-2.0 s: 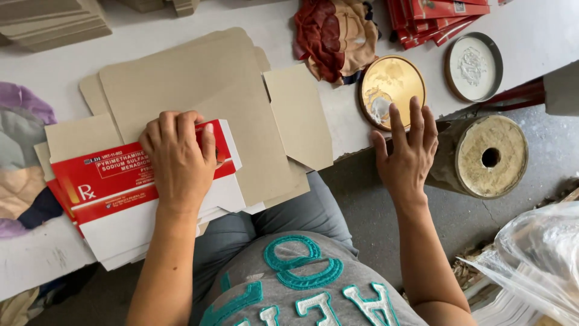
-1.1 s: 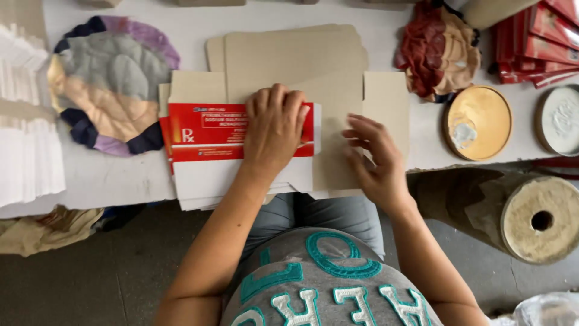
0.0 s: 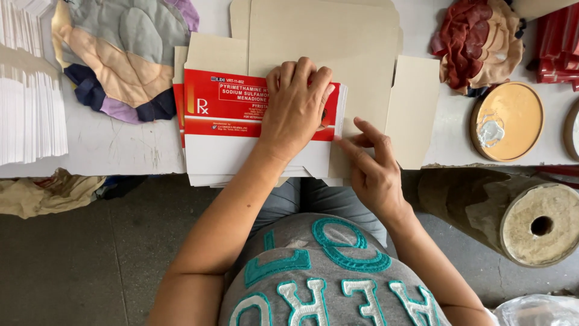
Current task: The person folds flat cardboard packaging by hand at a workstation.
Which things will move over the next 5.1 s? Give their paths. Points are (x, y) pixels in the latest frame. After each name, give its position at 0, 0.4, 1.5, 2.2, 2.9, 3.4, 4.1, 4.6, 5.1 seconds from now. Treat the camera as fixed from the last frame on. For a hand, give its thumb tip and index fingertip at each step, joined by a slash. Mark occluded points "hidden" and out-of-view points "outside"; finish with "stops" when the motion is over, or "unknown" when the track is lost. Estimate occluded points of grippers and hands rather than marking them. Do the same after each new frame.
stack of flat red and white cartons: (303, 91) (303, 91) (302, 90) (298, 87) (299, 88) (302, 94) (307, 97) (308, 102) (316, 104)
left hand: (333, 87)/(326, 78) (331, 84)/(325, 77) (314, 90)/(324, 82) (314, 81)/(323, 74) (314, 78)/(323, 70) (322, 88)/(334, 72) (283, 108)/(272, 64) (265, 100)/(238, 56) (233, 120)/(189, 77)
right hand: (359, 154)/(340, 136) (358, 155)/(339, 137) (353, 118)/(368, 76) (318, 151)/(367, 73) (318, 148)/(365, 73) (321, 151)/(367, 78) (323, 158)/(371, 83) (323, 160)/(370, 86) (380, 124)/(443, 81)

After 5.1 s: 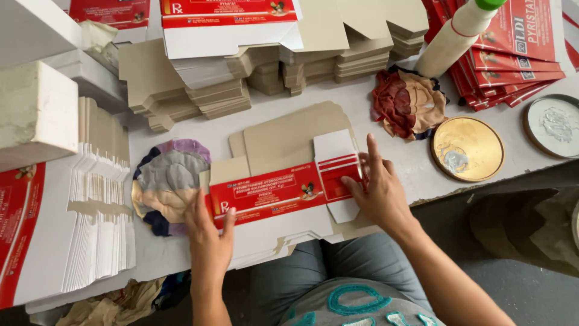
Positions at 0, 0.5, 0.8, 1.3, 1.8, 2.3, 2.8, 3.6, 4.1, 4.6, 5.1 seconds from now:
stack of flat red and white cartons: (288, 179) (287, 168) (292, 156) (322, 177) (295, 171) (285, 168) (289, 168) (286, 170) stops
flat red and white carton: (285, 16) (285, 16) (285, 16) (285, 16) (285, 16) (285, 16) (285, 16) (285, 16) (285, 16) (285, 16) outside
left hand: (231, 208)/(198, 188) (222, 199)/(196, 176) (194, 205)/(188, 197) (235, 204)/(231, 198) (234, 194)/(217, 174) (255, 182)/(237, 173) (271, 186)/(247, 154) (325, 176)/(313, 144) (282, 177)/(277, 172) (250, 173)/(229, 149) (250, 175)/(228, 152)
right hand: (344, 179)/(372, 135) (359, 181)/(387, 132) (378, 180)/(437, 130) (384, 182)/(435, 134) (355, 175)/(382, 132) (317, 204)/(334, 140) (327, 177)/(326, 143) (326, 174)/(324, 143) (328, 170)/(324, 138) (326, 158)/(322, 114) (292, 38)/outside

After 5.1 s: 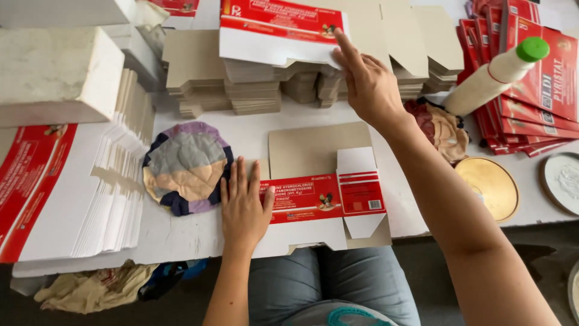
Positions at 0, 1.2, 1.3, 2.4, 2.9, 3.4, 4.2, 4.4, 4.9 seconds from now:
flat red and white carton: (339, 23) (312, 176) (312, 175) (301, 178) (310, 176) stops
left hand: (271, 187)/(255, 160) (266, 181)/(247, 155) (270, 185)/(248, 157) (320, 179)/(314, 165) (324, 175)/(320, 162) stops
right hand: (347, 68)/(342, 26) (331, 221)/(348, 169) (329, 223)/(348, 169) (453, 207)/(484, 187) (450, 206)/(465, 188) (348, 190)/(335, 172) (362, 225)/(337, 207) stops

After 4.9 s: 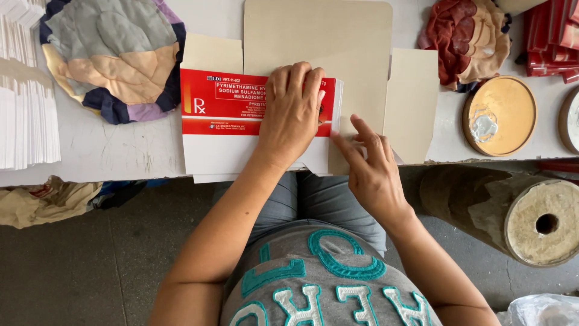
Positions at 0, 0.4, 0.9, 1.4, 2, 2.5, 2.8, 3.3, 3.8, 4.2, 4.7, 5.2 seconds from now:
flat red and white carton: (303, 91) (303, 91) (303, 91) (306, 88) (290, 87) (288, 84) (289, 85) (291, 93) (311, 95) (307, 95) (298, 95) (298, 98)
left hand: (324, 92)/(319, 72) (323, 91)/(319, 70) (323, 92)/(318, 70) (319, 90)/(316, 69) (317, 90)/(316, 72) (323, 90)/(315, 69) (326, 92)/(323, 63) (340, 164)/(332, 128) (266, 96)/(238, 52) (265, 101)/(239, 56) (341, 130)/(337, 82) (343, 139)/(340, 83)
right hand: (360, 157)/(336, 131) (361, 148)/(338, 124) (357, 117)/(339, 84) (420, 123)/(445, 90) (340, 109)/(353, 66) (306, 144)/(354, 64) (314, 130)/(354, 65) (349, 110)/(355, 70) (350, 116)/(363, 74) (348, 116)/(359, 73) (350, 115)/(363, 72) outside

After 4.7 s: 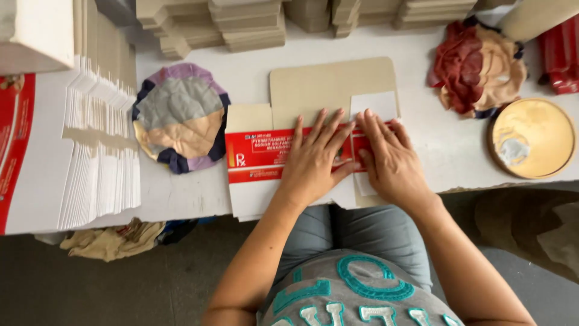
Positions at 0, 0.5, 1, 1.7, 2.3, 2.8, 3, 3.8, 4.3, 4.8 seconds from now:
flat red and white carton: hidden outside (330, 69) (327, 132) (327, 129) (324, 132) (322, 136) (317, 138) (327, 139) (329, 137)
left hand: (356, 164)/(347, 124) (359, 172)/(349, 124) (353, 162)/(338, 116) (215, 126)/(214, 101) (272, 136)/(247, 107) (277, 146)/(255, 111) (312, 138)/(309, 110) (340, 133)/(330, 117) (345, 135)/(337, 120) (340, 135)/(333, 119)
right hand: (362, 150)/(366, 113) (374, 7)/outside (393, 145)/(379, 122) (356, 162)/(354, 126) (341, 175)/(360, 120) (338, 187)/(366, 125) (339, 190)/(369, 127) (483, 179)/(515, 160) (464, 166)/(483, 155) (369, 143)/(355, 124)

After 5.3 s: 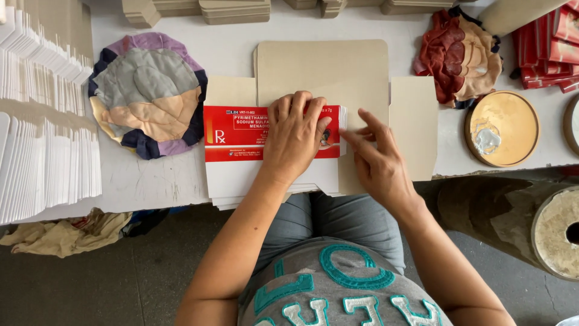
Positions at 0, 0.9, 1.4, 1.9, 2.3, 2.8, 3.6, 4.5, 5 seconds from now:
flat red and white carton: (315, 120) (315, 120) (315, 120) (318, 126) (296, 123) (296, 114) (300, 113) (297, 113) (296, 120)
left hand: (329, 120)/(321, 102) (328, 119)/(320, 103) (333, 120)/(326, 105) (328, 121)/(323, 107) (325, 124)/(319, 105) (254, 118)/(229, 87) (279, 136)/(238, 88) (282, 135)/(239, 89) (281, 144)/(238, 97)
right hand: (360, 149)/(345, 131) (360, 174)/(345, 157) (361, 184)/(373, 147) (440, 154)/(487, 117) (344, 143)/(361, 103) (351, 135)/(367, 97) (329, 170)/(363, 95) (339, 146)/(358, 92) (349, 136)/(355, 97)

